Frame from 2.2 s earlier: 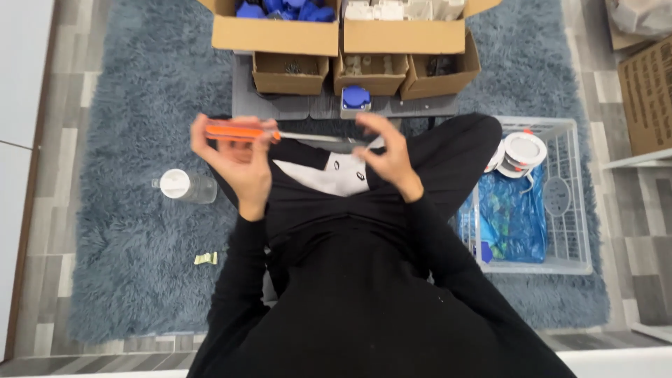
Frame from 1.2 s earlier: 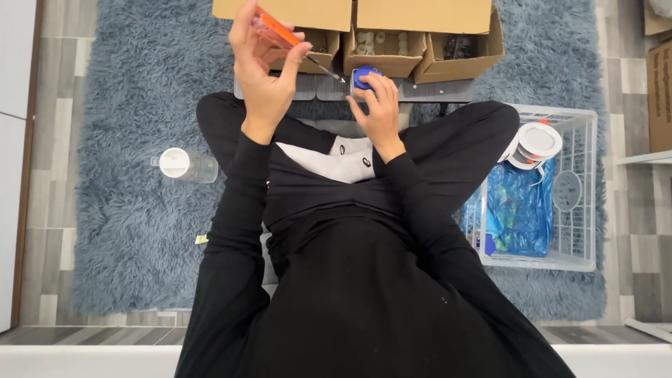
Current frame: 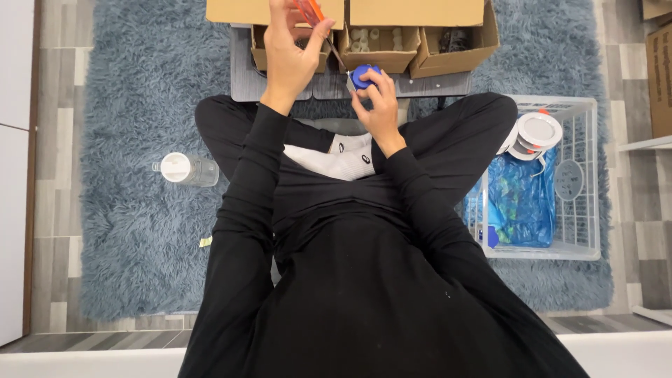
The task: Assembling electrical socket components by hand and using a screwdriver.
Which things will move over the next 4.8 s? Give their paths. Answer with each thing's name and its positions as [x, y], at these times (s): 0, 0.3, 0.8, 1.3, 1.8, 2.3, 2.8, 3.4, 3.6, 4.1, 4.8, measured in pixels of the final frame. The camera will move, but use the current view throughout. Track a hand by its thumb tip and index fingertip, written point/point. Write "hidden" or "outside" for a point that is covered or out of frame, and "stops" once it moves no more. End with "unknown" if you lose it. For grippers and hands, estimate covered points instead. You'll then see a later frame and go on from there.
orange-handled screwdriver: [324, 29] [334, 19] [346, 13] [350, 14] [352, 14] [357, 13] [359, 18] [353, 13] [356, 10] [352, 11] [357, 16]
left hand: [331, 22]/outside [347, 24]/outside outside outside outside outside outside outside outside [372, 3]/outside outside

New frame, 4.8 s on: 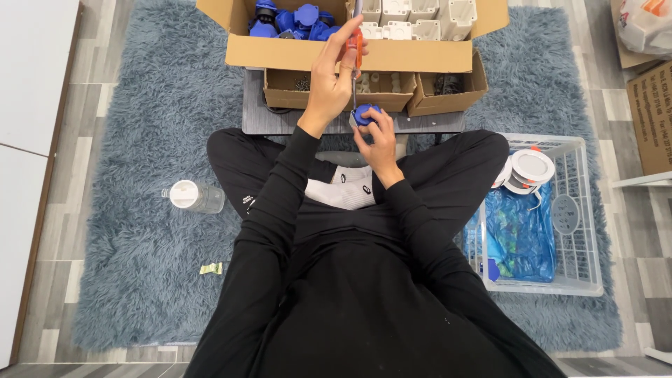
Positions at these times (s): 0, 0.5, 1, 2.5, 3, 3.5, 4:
left hand: [357, 51]/[360, 22] [361, 51]/[366, 23] [364, 54]/[365, 25] [370, 57]/[364, 25] [360, 53]/[361, 24] [363, 55]/[360, 24] [358, 52]/[358, 24]

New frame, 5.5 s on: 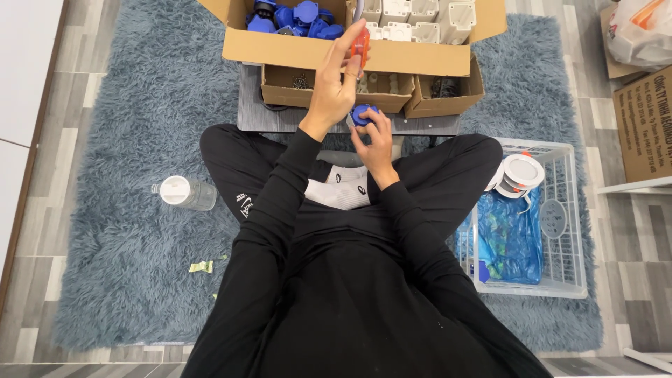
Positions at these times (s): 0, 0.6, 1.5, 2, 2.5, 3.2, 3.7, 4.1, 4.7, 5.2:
orange-handled screwdriver: [359, 63] [361, 81] [332, 237] stops
white socket with blue cap: [363, 118] [364, 115] [370, 118] [370, 118] [363, 121] [357, 177] [364, 202] [367, 200] [364, 201] [359, 210]
left hand: [361, 59]/[362, 25] [368, 97]/[359, 47] [356, 164]/[361, 150] [369, 133]/[353, 98] [371, 131]/[353, 106] [363, 189]/[347, 167] [362, 208]/[368, 191] [373, 223]/[365, 180] [359, 207]/[358, 178] [344, 195]/[357, 186]
right hand: [353, 128]/[360, 135] [352, 129]/[360, 133] [322, 303]/[310, 304] [330, 302]/[320, 295] [367, 260]/[349, 249] [382, 198]/[386, 182] [354, 214]/[371, 186] [363, 211]/[377, 187] [362, 215]/[377, 181] [360, 226]/[366, 192]

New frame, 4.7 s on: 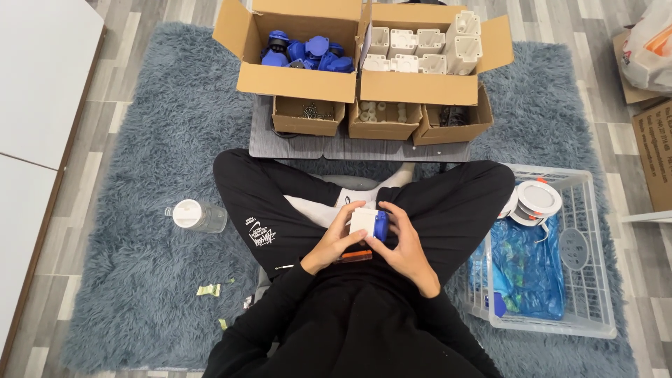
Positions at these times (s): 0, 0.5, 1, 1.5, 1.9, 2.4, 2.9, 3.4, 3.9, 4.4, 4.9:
left hand: [365, 231]/[364, 202] [350, 219]/[363, 210] [348, 227]/[358, 213] [348, 228]/[359, 212] [352, 233]/[357, 210] [371, 253]/[367, 215] [348, 218]/[358, 211] [358, 232]/[363, 220] [355, 231]/[360, 213] [348, 225]/[360, 217] [361, 252]/[360, 214]
right hand: [367, 239]/[382, 205] [365, 250]/[371, 216] [346, 327]/[336, 325] [341, 333]/[334, 341] [359, 301]/[353, 303] [376, 233]/[380, 209] [366, 244]/[372, 216] [368, 241]/[372, 213] [362, 252]/[368, 220] [364, 252]/[365, 222] [368, 243]/[372, 217]

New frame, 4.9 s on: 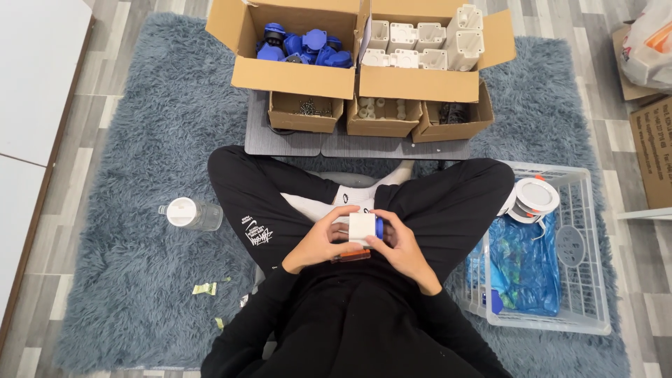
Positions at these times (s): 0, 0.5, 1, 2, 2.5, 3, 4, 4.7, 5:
left hand: [361, 248]/[359, 210] [359, 238]/[359, 209] [357, 235]/[359, 209] [364, 246]/[361, 215] [365, 248]/[361, 214] [359, 240]/[357, 215] [348, 233]/[354, 217] [353, 234]/[358, 213] [363, 246]/[361, 218]
right hand: [368, 239]/[372, 213] [366, 241]/[371, 210] [366, 242]/[369, 215] [370, 239]/[371, 209] [369, 241]/[371, 211] [363, 252]/[368, 212] [360, 256]/[363, 223] [363, 251]/[366, 223] [376, 236]/[372, 212]

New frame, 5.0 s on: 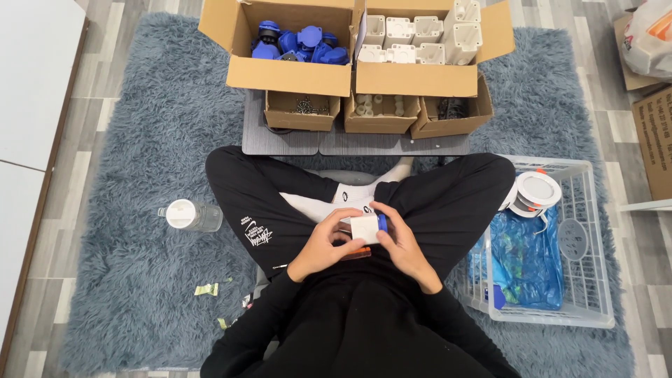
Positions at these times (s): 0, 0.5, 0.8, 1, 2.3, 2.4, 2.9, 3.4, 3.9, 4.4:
white socket with blue cap: [368, 228] [367, 227] [367, 232] [364, 232] [401, 232] [405, 244] [542, 257] [507, 291] [507, 294] [501, 295]
left hand: [363, 241]/[361, 213] [357, 238]/[356, 210] [355, 232]/[358, 212] [357, 235]/[360, 217] [398, 253]/[400, 227] [400, 263]/[405, 240] [363, 243]/[367, 227] [359, 244]/[361, 236] stops
right hand: [376, 231]/[372, 207] [369, 240]/[373, 207] [366, 243]/[371, 214] [361, 249]/[366, 218] [404, 243]/[404, 215] [406, 248]/[408, 223] [532, 261]/[548, 247] [504, 293]/[509, 280] [502, 300]/[504, 285] [480, 287]/[501, 288]

